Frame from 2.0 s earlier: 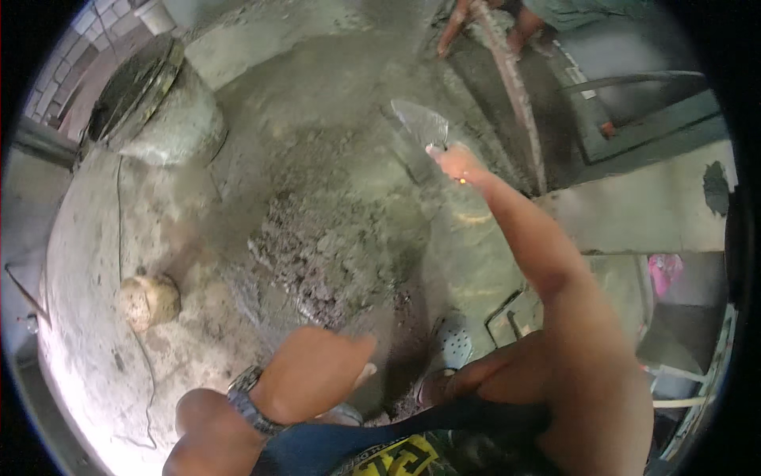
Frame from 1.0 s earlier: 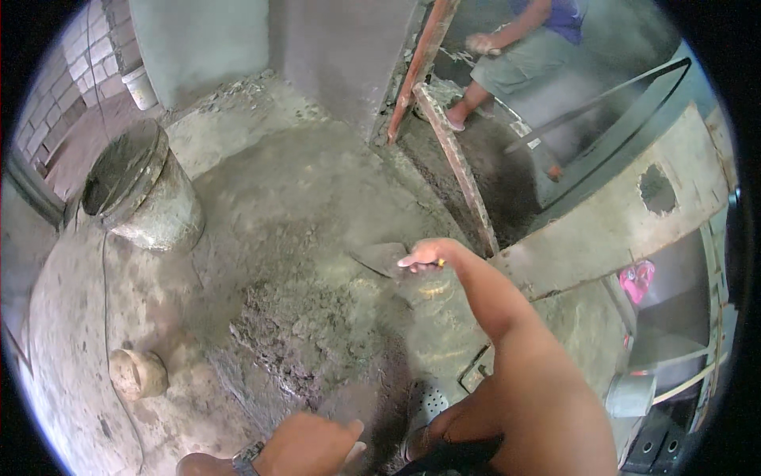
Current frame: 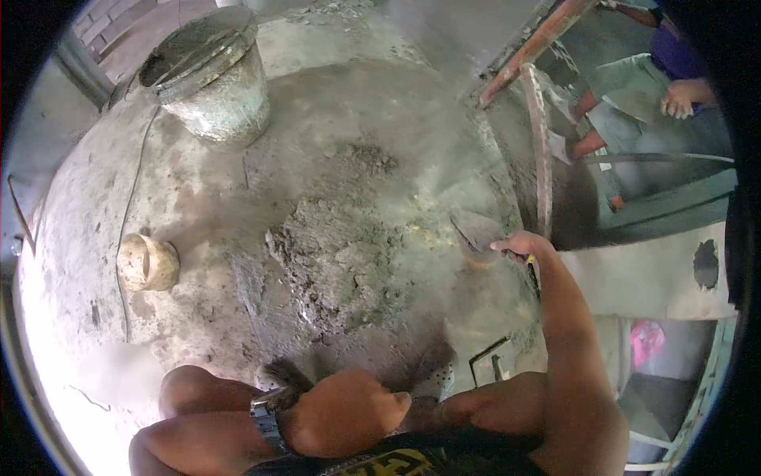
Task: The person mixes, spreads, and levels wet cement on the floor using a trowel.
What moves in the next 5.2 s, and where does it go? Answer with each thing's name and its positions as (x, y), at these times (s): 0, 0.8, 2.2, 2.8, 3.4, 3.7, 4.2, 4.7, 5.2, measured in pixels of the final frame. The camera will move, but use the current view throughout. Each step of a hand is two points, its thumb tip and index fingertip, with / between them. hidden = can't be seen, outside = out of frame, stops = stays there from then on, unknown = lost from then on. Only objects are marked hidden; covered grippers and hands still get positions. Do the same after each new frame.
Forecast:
left hand: (390, 420)/(382, 410) (384, 417)/(380, 407) (405, 430)/(385, 413) (392, 435)/(376, 411) (392, 429)/(383, 409) (396, 430)/(391, 407) (398, 431)/(387, 412) (405, 439)/(385, 420) (405, 438)/(385, 419)
right hand: (491, 247)/(507, 257) (490, 244)/(506, 255) (484, 245)/(499, 254) (481, 241)/(494, 251) (480, 243)/(494, 252) (480, 245)/(494, 254) (482, 245)/(496, 255) (483, 248)/(498, 258) (487, 233)/(503, 252)

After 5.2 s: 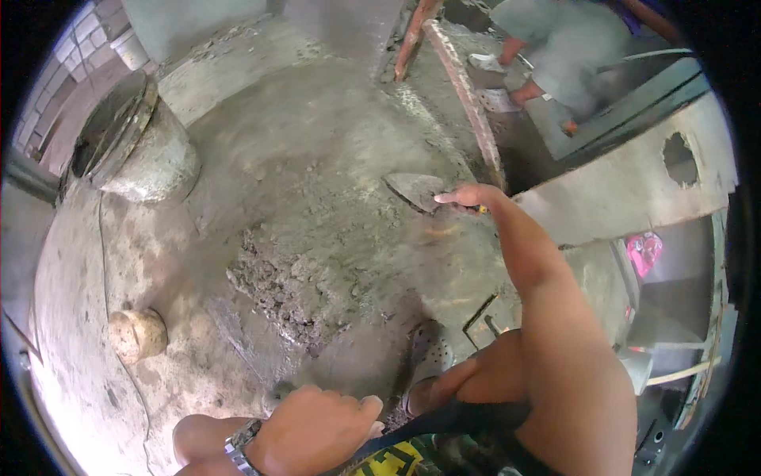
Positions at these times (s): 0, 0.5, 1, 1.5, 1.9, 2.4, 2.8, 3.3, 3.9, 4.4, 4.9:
pointed trowel with yellow-tipped handle: (422, 193) (421, 182) (432, 166) (341, 171) (378, 174) (525, 201) (539, 220) (563, 241) (546, 244) (523, 230) (447, 242)
small cement-stained plastic dipper: (138, 334) (138, 334) (138, 334) (138, 334) (139, 330) (139, 320) (155, 254) (235, 277) (228, 289) (199, 268) (137, 316)
left hand: (387, 433)/(362, 419) (377, 428)/(360, 414) (384, 431)/(361, 416) (333, 444)/(324, 437) (135, 333)/(121, 319) (131, 339)/(132, 332) (127, 288)/(135, 279) (215, 299)/(223, 282) (221, 301)/(233, 281) (175, 304)/(182, 285) (134, 340)/(136, 334)
right hand: (435, 200)/(459, 213) (431, 190)/(453, 201) (437, 178)/(454, 194) (352, 178)/(373, 191) (389, 189)/(414, 195) (556, 252)/(566, 280) (576, 284)/(571, 311) (589, 314)/(579, 336) (577, 315)/(570, 339) (563, 305)/(558, 329) (458, 275)/(478, 297)

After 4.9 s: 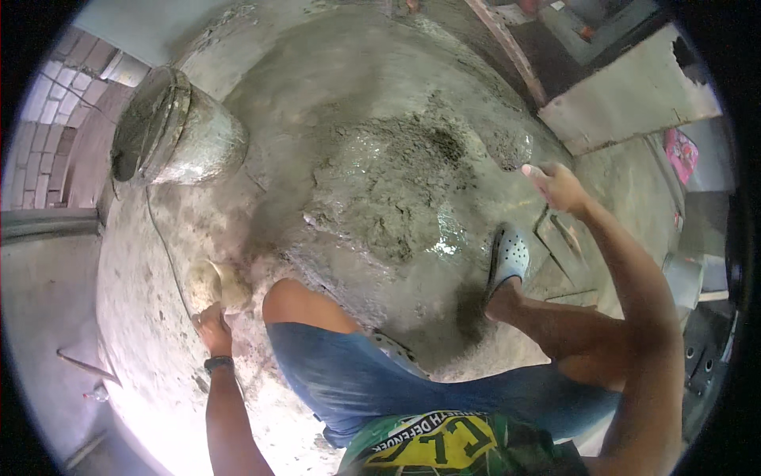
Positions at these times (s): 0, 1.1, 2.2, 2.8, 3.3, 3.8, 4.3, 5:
pointed trowel with yellow-tipped handle: (508, 143) (412, 182) (332, 108) (412, 208) (415, 276) (396, 154) (395, 107) (432, 115)
left hand: (220, 312)/(221, 306) (160, 120)/(135, 120) (145, 143)/(157, 113) (146, 139)/(166, 110) (146, 138)/(164, 107) (145, 139)/(164, 110) (141, 139)/(160, 110) (140, 145)/(159, 112)
right hand: (525, 170)/(545, 190) (427, 194)/(446, 198) (345, 112)/(367, 108) (422, 225)/(439, 216) (431, 278)/(437, 283) (408, 177)/(425, 174) (410, 114)/(431, 123) (442, 127)/(461, 141)

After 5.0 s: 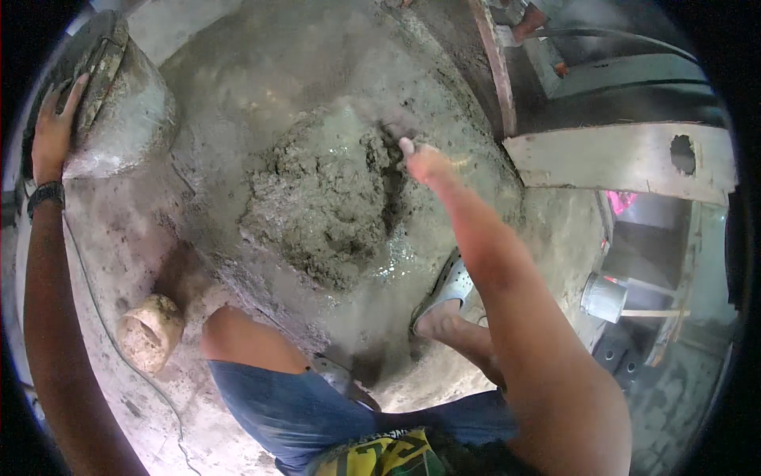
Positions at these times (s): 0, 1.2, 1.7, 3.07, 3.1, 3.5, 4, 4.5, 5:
pointed trowel with yellow-tipped handle: (390, 125) (336, 153) (307, 341) (288, 235) (294, 228) (361, 161) (285, 316) (330, 103) (418, 215)
right hand: (401, 142)/(414, 157) (354, 184)/(371, 189) (326, 333)/(337, 347) (299, 245)/(311, 250) (305, 234)/(320, 239) (354, 207)/(360, 197) (295, 316)/(311, 329) (339, 144)/(352, 157) (391, 245)/(390, 253)

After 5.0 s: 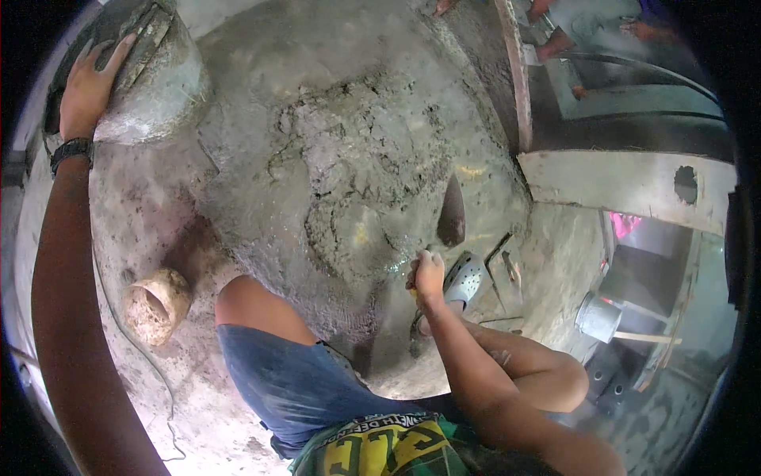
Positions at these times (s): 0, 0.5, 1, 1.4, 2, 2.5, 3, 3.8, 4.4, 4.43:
pointed trowel with yellow-tipped handle: (449, 219) (387, 147) (405, 240) (393, 132) (350, 308) (376, 129) (416, 272) (375, 140) (363, 92) (367, 92)
right hand: (420, 243)/(417, 251) (391, 201)/(398, 203) (399, 251)/(401, 259) (387, 178)/(390, 176) (360, 312)/(366, 316) (369, 161)/(384, 166) (391, 287)/(390, 295) (383, 182)/(392, 178) (391, 133)/(397, 134) (391, 134)/(396, 134)

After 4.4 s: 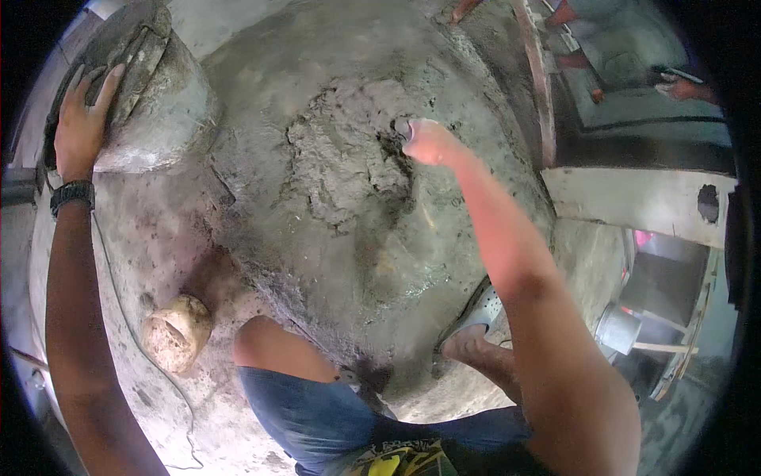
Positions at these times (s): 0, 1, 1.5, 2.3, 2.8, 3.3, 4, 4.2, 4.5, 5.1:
pointed trowel with yellow-tipped handle: (380, 112) (394, 179) (478, 248) (478, 248) (478, 248) (478, 248) (478, 248) (478, 248) (475, 263) (405, 285)
rectangular wooden float: (535, 291) (535, 291) (535, 288) (636, 153) (660, 111) (628, 84) hidden hidden hidden hidden
right hand: (407, 154)/(413, 154) (399, 242)/(412, 231) (530, 275)/(539, 272) (640, 157)/(639, 159) (684, 88)/(677, 89) (655, 74)/(651, 72) (575, 146)/(583, 140) (488, 261)/(517, 257) (473, 275)/(491, 281) (444, 293)/(453, 271)

